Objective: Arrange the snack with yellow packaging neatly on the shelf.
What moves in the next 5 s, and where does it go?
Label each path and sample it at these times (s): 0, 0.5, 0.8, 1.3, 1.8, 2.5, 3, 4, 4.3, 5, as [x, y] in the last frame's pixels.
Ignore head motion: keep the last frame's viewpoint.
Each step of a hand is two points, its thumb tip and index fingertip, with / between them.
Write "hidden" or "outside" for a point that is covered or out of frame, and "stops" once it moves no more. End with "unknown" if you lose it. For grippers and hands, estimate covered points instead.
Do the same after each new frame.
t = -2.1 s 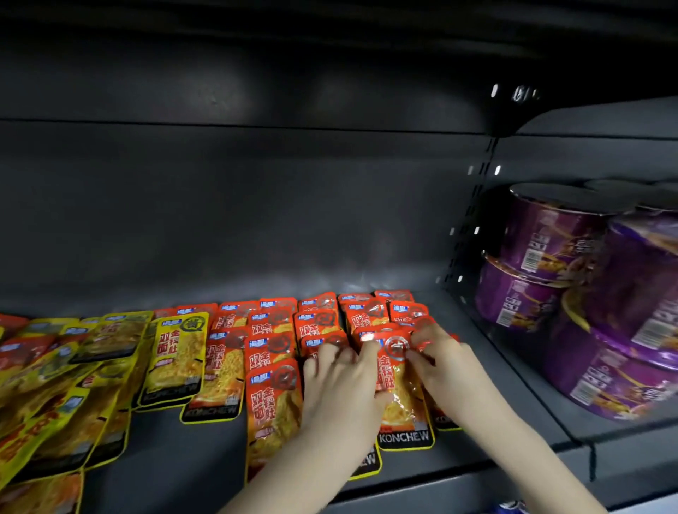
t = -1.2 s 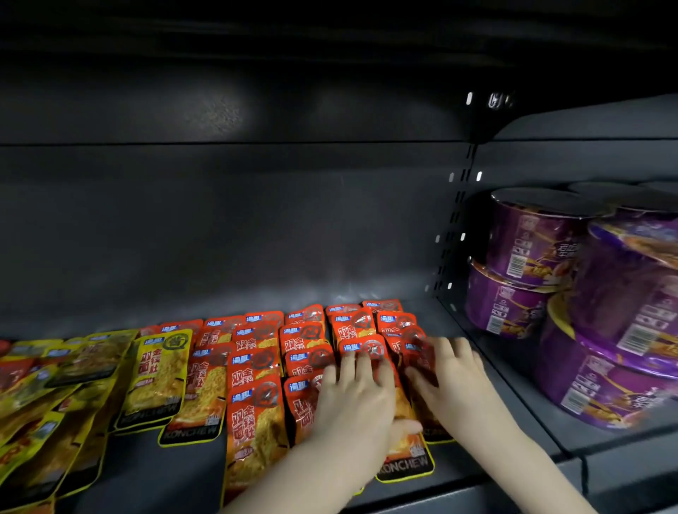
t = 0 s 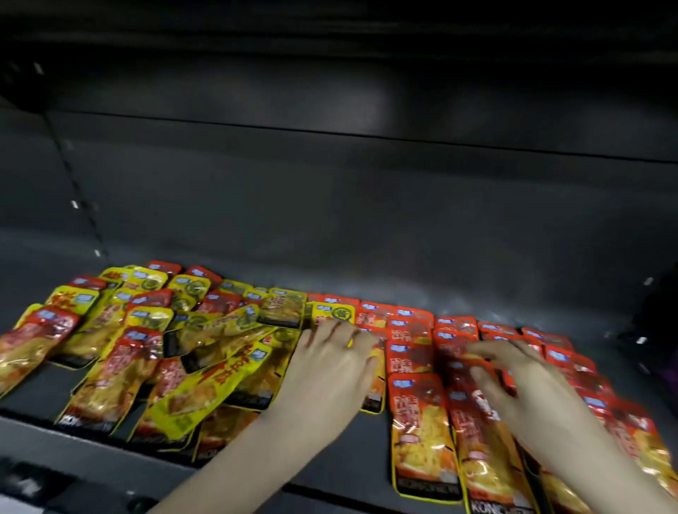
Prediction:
red KONCHEW snack packet: [222, 429] [243, 432] [236, 409] [232, 408] [232, 410] [354, 378] [351, 388] [340, 413] stops
yellow KONCHEW snack packet: [332, 316] [332, 316] [332, 316] [332, 316] [332, 316] [332, 316] [332, 316] [332, 316] [320, 342] [324, 339]
yellow KONCHEW snack packet: [282, 306] [282, 306] [279, 305] [271, 306] [268, 303] [256, 302] stops
left hand: [370, 360]/[370, 353] [280, 382]/[284, 343] [269, 339]/[282, 312] [259, 335]/[273, 316] [259, 333]/[271, 319] [364, 321]/[367, 316] [352, 327]/[361, 320] [328, 316]/[342, 312] [316, 310]/[321, 295] [318, 307]/[323, 281]
right hand: [470, 375]/[461, 354] [315, 330]/[313, 320] [298, 325]/[295, 326] [263, 344]/[268, 339] [253, 354]/[269, 337] [387, 323]/[383, 326] [386, 333]/[383, 335] [388, 343]/[379, 340] [348, 315]/[348, 318] [345, 307]/[358, 303]

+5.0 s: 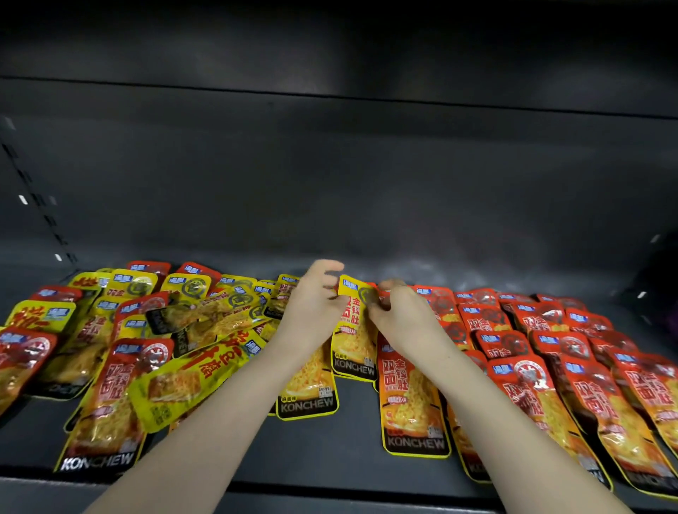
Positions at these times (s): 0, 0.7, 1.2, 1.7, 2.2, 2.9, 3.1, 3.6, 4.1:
yellow KONCHEW snack packet: [356, 329] [289, 328] [237, 344] [217, 342] [196, 341] stops
yellow KONCHEW snack packet: hidden [336, 334] [336, 334] [336, 334] [336, 334] [316, 330] [309, 332] [299, 328] [246, 355]
left hand: [343, 295]/[344, 266] [277, 279]/[297, 270] [242, 297]/[248, 278] [295, 304]/[291, 270] [322, 403]/[320, 347] [273, 316]/[294, 291] [287, 327]/[299, 302] [286, 373]/[290, 347] [215, 307]/[224, 287]
right hand: [371, 292]/[380, 286] [323, 290]/[321, 268] [275, 316]/[277, 293] [339, 285]/[328, 284] [337, 312]/[330, 310] [329, 312]/[320, 309] [314, 326]/[309, 323] [322, 335]/[322, 335] [267, 312]/[264, 313]

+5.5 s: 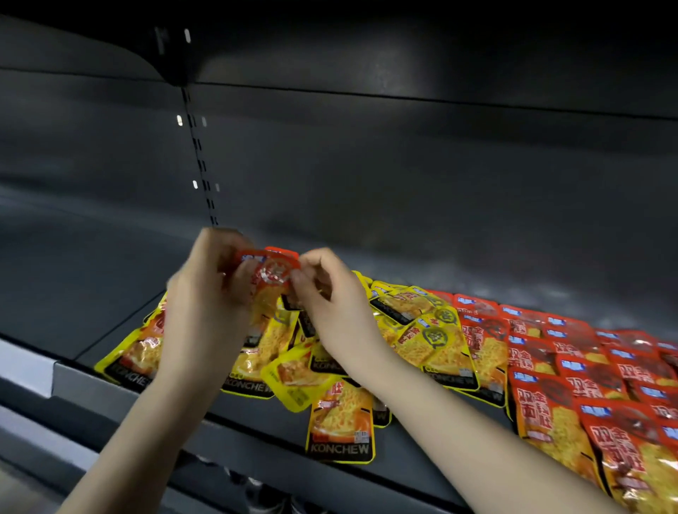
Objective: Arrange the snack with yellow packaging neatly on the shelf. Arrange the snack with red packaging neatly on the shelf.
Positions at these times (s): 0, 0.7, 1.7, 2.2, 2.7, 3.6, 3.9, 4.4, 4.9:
red KONCHEW snack packet: [265, 291] [496, 369] [510, 400] [492, 398] [490, 397] [486, 381] stops
red KONCHEW snack packet: [145, 352] [145, 352] [145, 352] [145, 352] [145, 352] [145, 352] [145, 352] [196, 315] [192, 318]
left hand: [249, 259]/[251, 250] [480, 300]/[488, 281] [477, 328]/[479, 327] [477, 334]/[482, 330] [475, 346]/[476, 324] [419, 316]/[424, 315] [307, 311]/[319, 308] [186, 330]/[178, 317] [185, 338]/[164, 317]
right hand: [291, 270]/[292, 277] [515, 302]/[507, 321] [532, 339]/[514, 334] [519, 346]/[501, 333] [514, 345]/[503, 324] [442, 317]/[429, 313] [344, 305]/[331, 300] [226, 317]/[227, 307] [198, 314]/[219, 299]

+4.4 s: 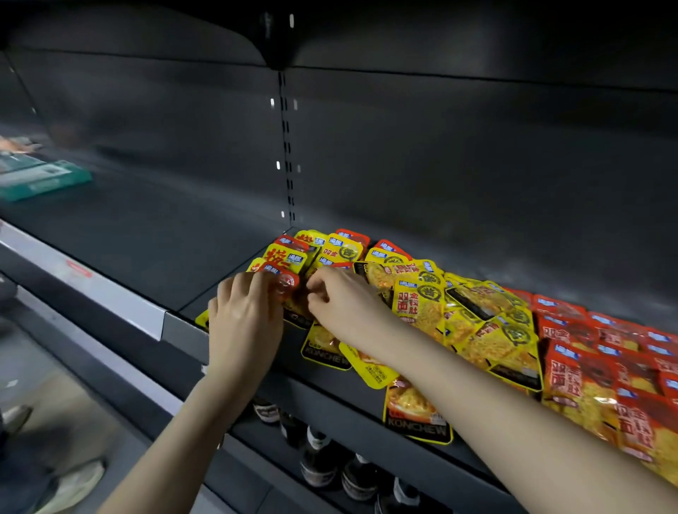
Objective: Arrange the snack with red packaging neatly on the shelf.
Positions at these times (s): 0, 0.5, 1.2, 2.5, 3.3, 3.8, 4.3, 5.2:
red KONCHEW snack packet: [275, 286] [274, 288] [321, 271] [568, 429] [573, 445] [575, 462] stops
left hand: [271, 298]/[264, 285] [268, 304]/[251, 284] [319, 249]/[303, 226] [601, 393]/[590, 359] [580, 354]/[586, 336] [440, 269]/[447, 266] [339, 259]/[345, 253] [335, 253]/[329, 264]
right hand: [309, 289]/[308, 281] [282, 284]/[299, 273] [349, 237]/[346, 241] [611, 377]/[597, 352] [601, 364]/[600, 355] [476, 287]/[471, 287] [367, 264]/[367, 254] [356, 252]/[352, 255]

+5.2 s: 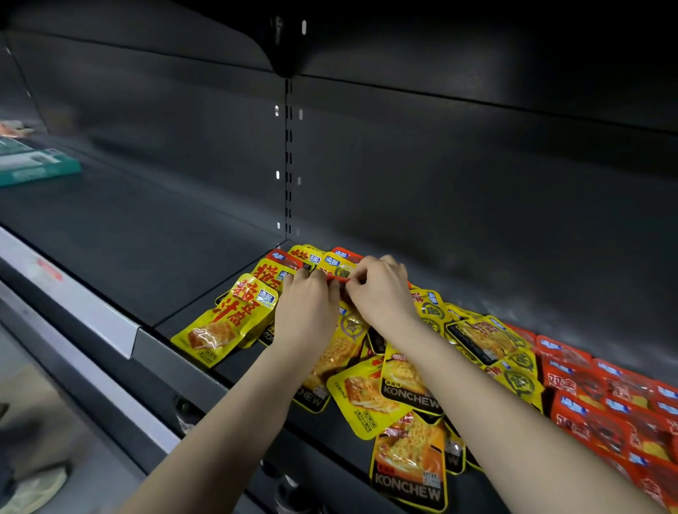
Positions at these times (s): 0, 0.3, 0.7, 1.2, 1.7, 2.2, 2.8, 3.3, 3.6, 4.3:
red KONCHEW snack packet: [339, 282] [345, 273] [355, 257] [565, 364] outside outside outside stops
left hand: [330, 275]/[323, 284] [339, 263]/[332, 282] [339, 240]/[341, 244] [535, 308]/[540, 267] [672, 465]/outside outside outside/[670, 494] [671, 457]/[674, 426] [649, 452]/[639, 418] [672, 462]/[664, 429]
right hand: [353, 275]/[349, 278] [364, 253]/[354, 255] [370, 236]/[363, 237] [567, 294]/[562, 287] outside outside outside outside/[656, 445] [671, 460]/[655, 441] outside

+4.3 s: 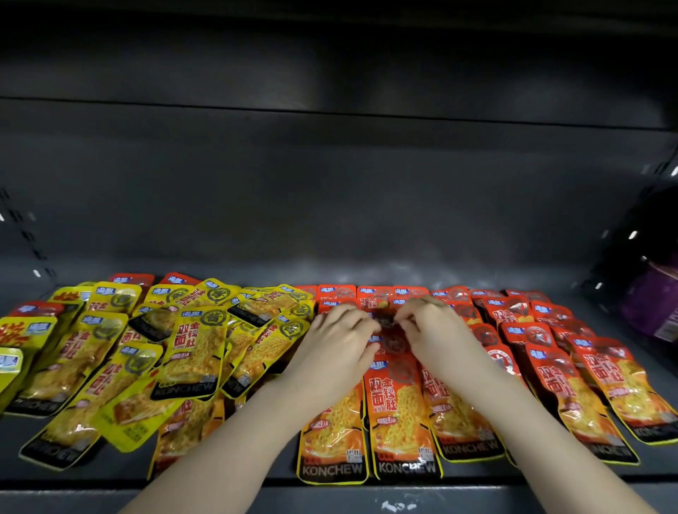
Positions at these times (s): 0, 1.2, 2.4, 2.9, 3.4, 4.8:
red KONCHEW snack packet: [179, 280] [179, 280] [179, 280] [178, 277] [182, 278] [169, 261]
left hand: [381, 337]/[383, 318] [438, 383]/[419, 335] [166, 290]/[169, 277] [166, 276]/[170, 272] [165, 282]/[170, 286] [144, 254]/[125, 234]
right hand: [410, 319]/[397, 321] [432, 340]/[417, 310] [208, 281]/[201, 278] [183, 281]/[191, 279] [195, 277]/[193, 270] [188, 246]/[186, 253]

